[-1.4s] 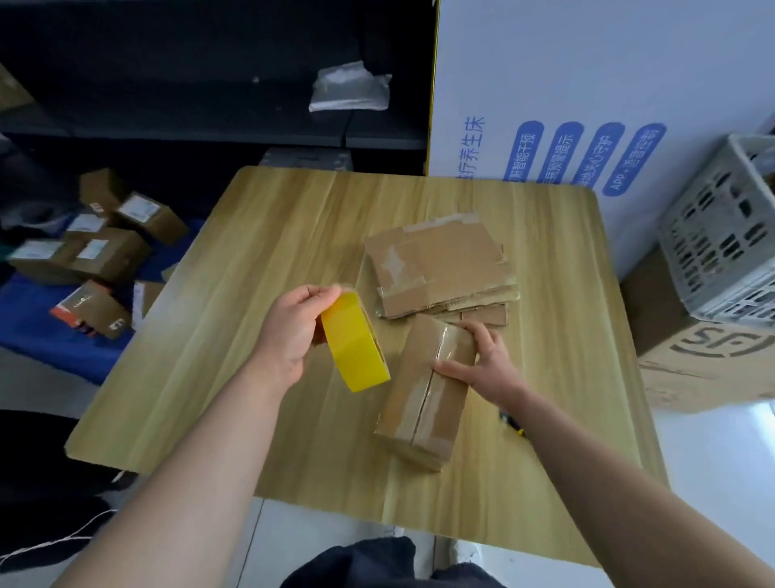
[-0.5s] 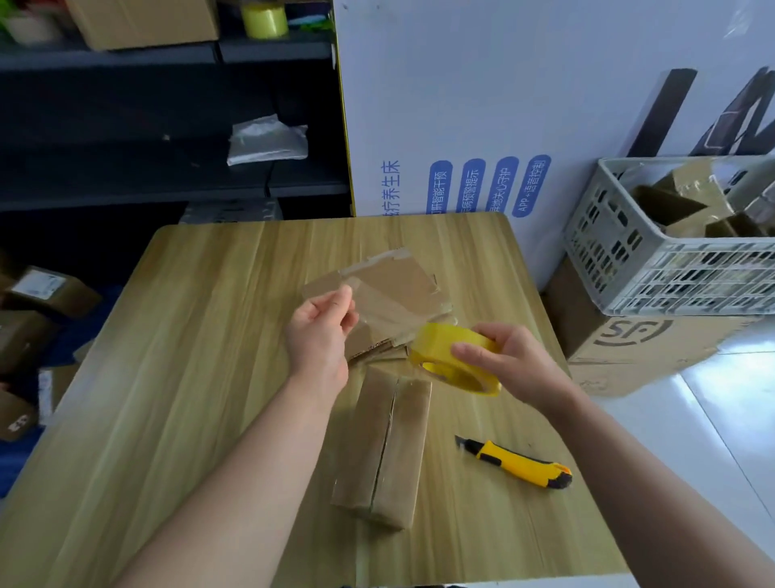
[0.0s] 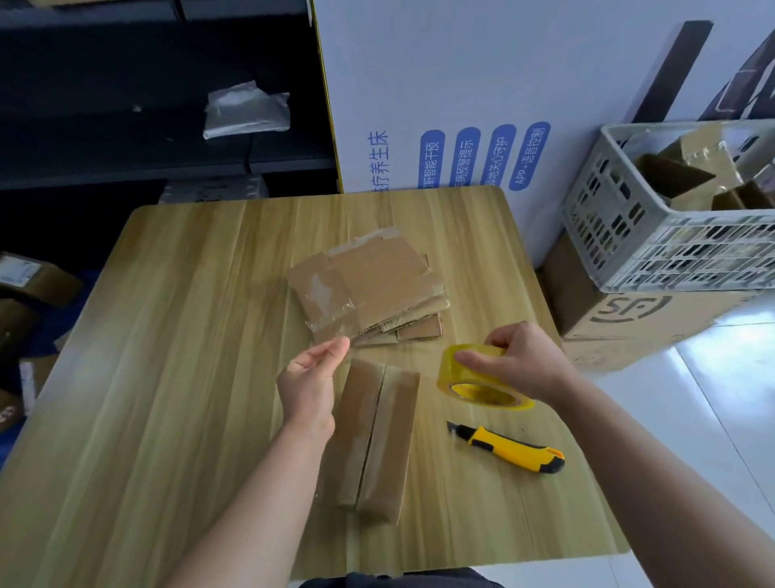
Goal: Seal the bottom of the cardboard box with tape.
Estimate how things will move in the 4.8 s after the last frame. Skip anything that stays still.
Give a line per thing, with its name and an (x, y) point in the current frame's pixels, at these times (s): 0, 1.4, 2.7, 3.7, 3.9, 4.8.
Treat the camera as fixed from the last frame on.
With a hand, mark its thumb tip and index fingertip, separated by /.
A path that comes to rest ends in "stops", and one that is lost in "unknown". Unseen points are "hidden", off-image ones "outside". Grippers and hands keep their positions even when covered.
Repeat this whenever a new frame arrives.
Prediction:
small brown cardboard box: (371, 439) (371, 439) (342, 421) (370, 444) stops
yellow packing tape roll: (484, 377) (452, 402) (425, 462) (419, 468) (416, 468) (401, 472)
yellow and black utility knife: (510, 449) (510, 449) (510, 449) (495, 445) (486, 425) (473, 430)
left hand: (348, 340)/(339, 341) (331, 374)/(332, 357) (354, 377)/(342, 359) (406, 426)/(401, 421) (403, 426)/(400, 424) (394, 416)/(388, 426)
right hand: (453, 352)/(485, 366) (435, 380)/(459, 402) (423, 442)/(433, 470) (509, 450)/(503, 437) (491, 437)/(491, 429) (475, 434)/(476, 424)

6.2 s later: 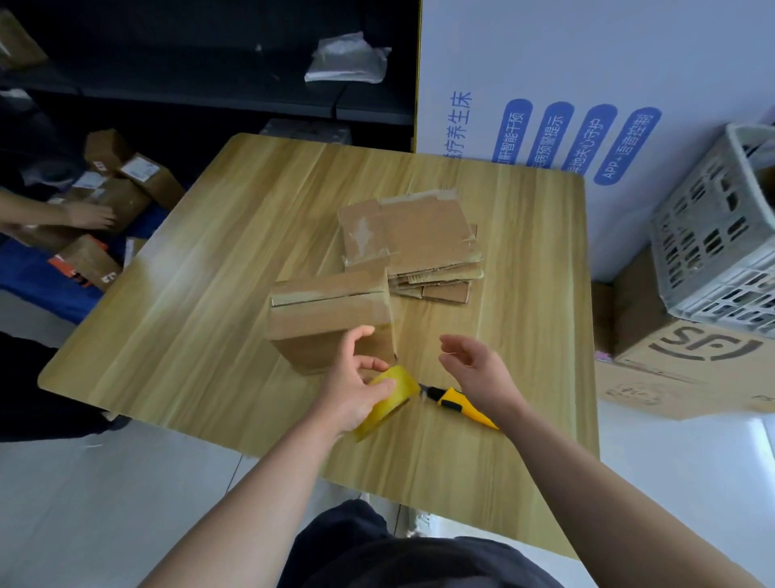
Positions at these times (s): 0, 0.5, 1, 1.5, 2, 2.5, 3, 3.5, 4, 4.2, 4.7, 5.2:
small brown cardboard box: (331, 315) (331, 315) (330, 309) (325, 296) (333, 292) (349, 290) (350, 290) (348, 289) (351, 290) (352, 291) (351, 294) (357, 303)
yellow packing tape roll: (385, 400) (358, 396) (353, 409) stops
left hand: (396, 383)/(380, 335) (376, 427)/(380, 423) (346, 364)/(343, 338) (292, 327)/(317, 295) (356, 328)/(330, 283) (363, 329)/(350, 290) (362, 337)/(352, 291) (372, 325)/(352, 290) (360, 338)/(352, 290) (363, 337)/(352, 290) (372, 351)/(356, 295) (334, 322)/(332, 257)
right hand: (443, 355)/(440, 338) (460, 362)/(453, 349) (431, 323)/(428, 297) (414, 292)/(389, 284) (403, 304)/(404, 309) (412, 318)/(415, 309) (410, 315)/(396, 292) (402, 318)/(399, 305) (409, 313)/(398, 294) (406, 318)/(399, 299) (397, 321)/(397, 291) (387, 328)/(401, 275)

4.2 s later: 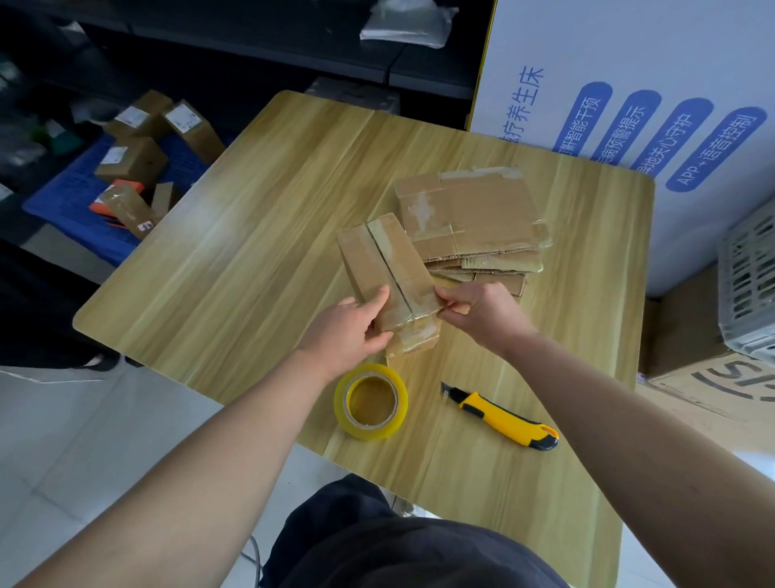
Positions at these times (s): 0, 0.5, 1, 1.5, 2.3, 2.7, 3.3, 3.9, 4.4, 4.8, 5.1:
small brown cardboard box: (389, 282) (388, 285) (394, 295) (417, 293) (428, 301) stops
yellow packing tape roll: (371, 401) (371, 401) (371, 401) (371, 401) (371, 401) (373, 400) (435, 427) (466, 464) (499, 430) (511, 383) (497, 380)
left hand: (392, 329)/(387, 277) (401, 346)/(391, 284) (363, 308)/(370, 239) (364, 319)/(374, 263) (367, 366)/(356, 342) (361, 384)/(352, 374) (401, 433)/(406, 450) (449, 413)/(448, 417) (408, 362)/(410, 372) (370, 307)/(367, 316) (370, 304)/(367, 312)
right hand: (441, 315)/(435, 294) (431, 318)/(435, 285) (420, 325)/(441, 269) (494, 301)/(482, 255) (468, 372)/(477, 352) (413, 441)/(415, 438) (444, 448)/(434, 432) (479, 456)/(462, 440) (475, 398)/(505, 422) (477, 349)/(520, 375) (464, 347)/(514, 372)

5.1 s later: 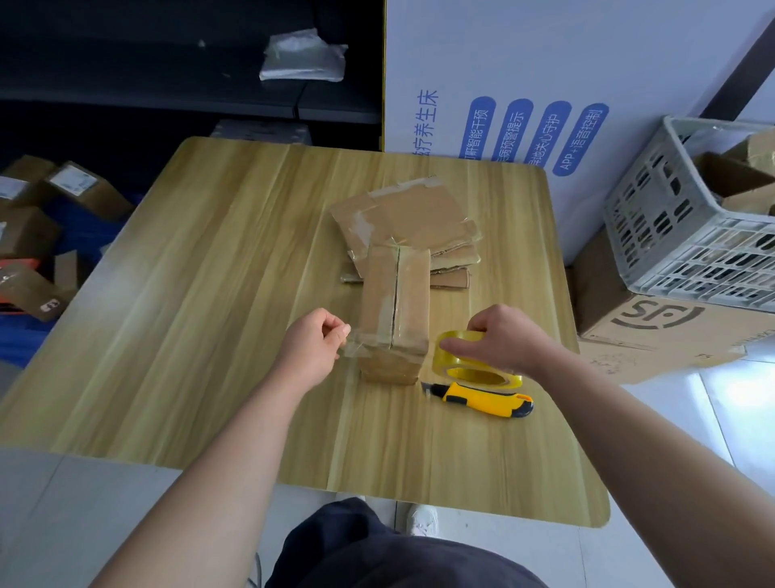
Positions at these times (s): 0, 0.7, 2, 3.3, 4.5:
small brown cardboard box: (395, 310) (395, 310) (388, 309) (377, 307) (377, 307)
yellow packing tape roll: (476, 361) (462, 366) (455, 391) (431, 404) (402, 410)
yellow and black utility knife: (481, 400) (481, 400) hidden (498, 357) (460, 382)
left hand: (343, 324)/(341, 333) (349, 338)/(336, 319) (402, 361)/(357, 366) (413, 373)/(407, 377) (390, 364)/(382, 375)
right hand: (441, 341)/(487, 351) (431, 344)/(469, 362) (449, 370)/(462, 391) (496, 365)/(496, 371) (463, 374)/(457, 352)

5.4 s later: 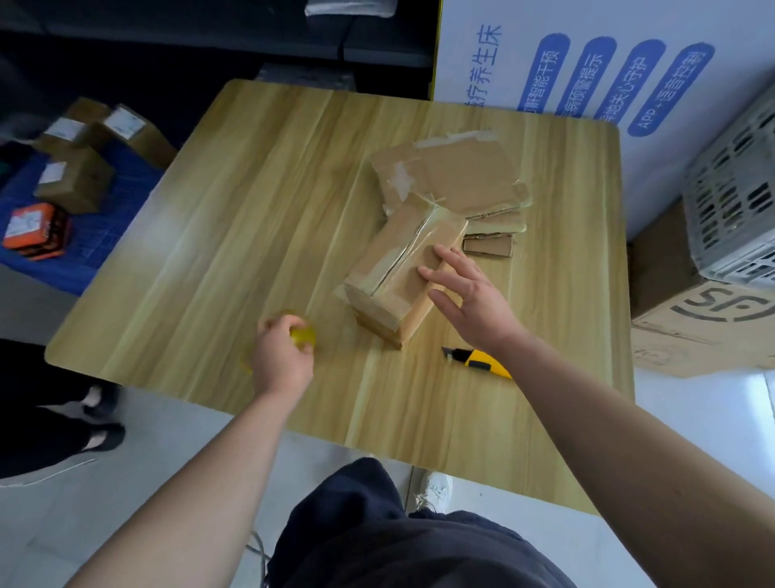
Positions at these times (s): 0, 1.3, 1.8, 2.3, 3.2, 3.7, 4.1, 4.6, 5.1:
small brown cardboard box: (406, 267) (404, 263) (407, 259) (409, 257) (408, 261) (416, 257) (414, 239) (426, 273) (425, 266)
yellow packing tape roll: (291, 339) (287, 324) stops
left hand: (307, 347)/(302, 324) (356, 291)/(338, 293) (358, 292)/(377, 259) (376, 301)/(380, 263) (353, 239)/(376, 225) (403, 199)/(382, 226) (388, 192)/(387, 221) (378, 306)/(381, 313) (400, 271)/(379, 288)
right hand: (431, 293)/(419, 273) (411, 320)/(413, 329) (416, 320)/(421, 298) (403, 317)/(427, 305) (456, 304)/(461, 281) (466, 218)/(460, 247) (448, 225)/(448, 228) (459, 341)/(450, 328) (458, 283)/(464, 310)

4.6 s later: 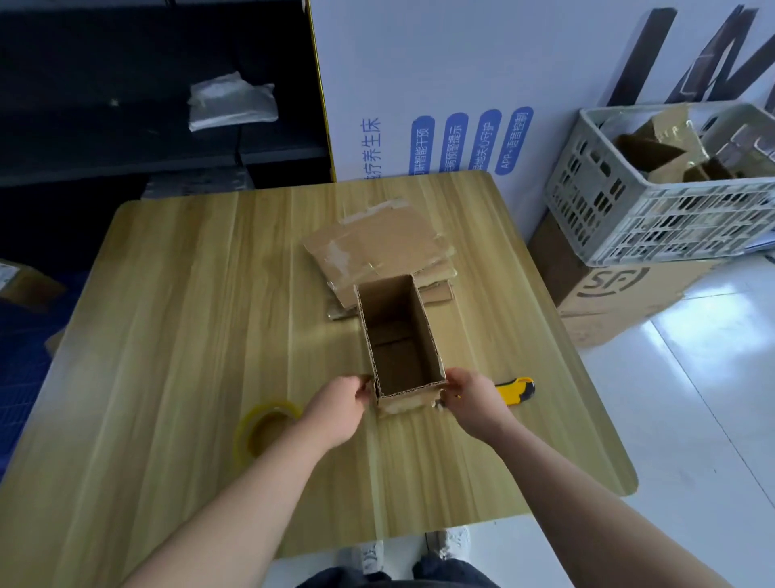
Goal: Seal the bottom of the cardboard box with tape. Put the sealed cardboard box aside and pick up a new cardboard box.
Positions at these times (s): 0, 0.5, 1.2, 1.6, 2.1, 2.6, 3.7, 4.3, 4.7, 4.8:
small brown cardboard box: (400, 342) (402, 338) (281, 216) (253, 194) (251, 190) (239, 189) (254, 191) (254, 192) (250, 188) (248, 188)
left hand: (367, 389)/(371, 393) (379, 350)/(368, 373) (246, 205)/(245, 234) (228, 182)/(228, 206) (229, 183)/(229, 205) (225, 185)/(221, 202) (233, 191)/(231, 210) (232, 190)/(231, 212) (227, 186)/(223, 210) (227, 186)/(222, 210)
right hand: (449, 393)/(436, 384) (435, 344)/(448, 365) (307, 204)/(323, 227) (275, 188)/(283, 205) (268, 185)/(287, 198) (270, 185)/(288, 192) (283, 204)/(277, 169) (282, 194)/(277, 166) (268, 181)/(274, 170) (267, 179)/(274, 167)

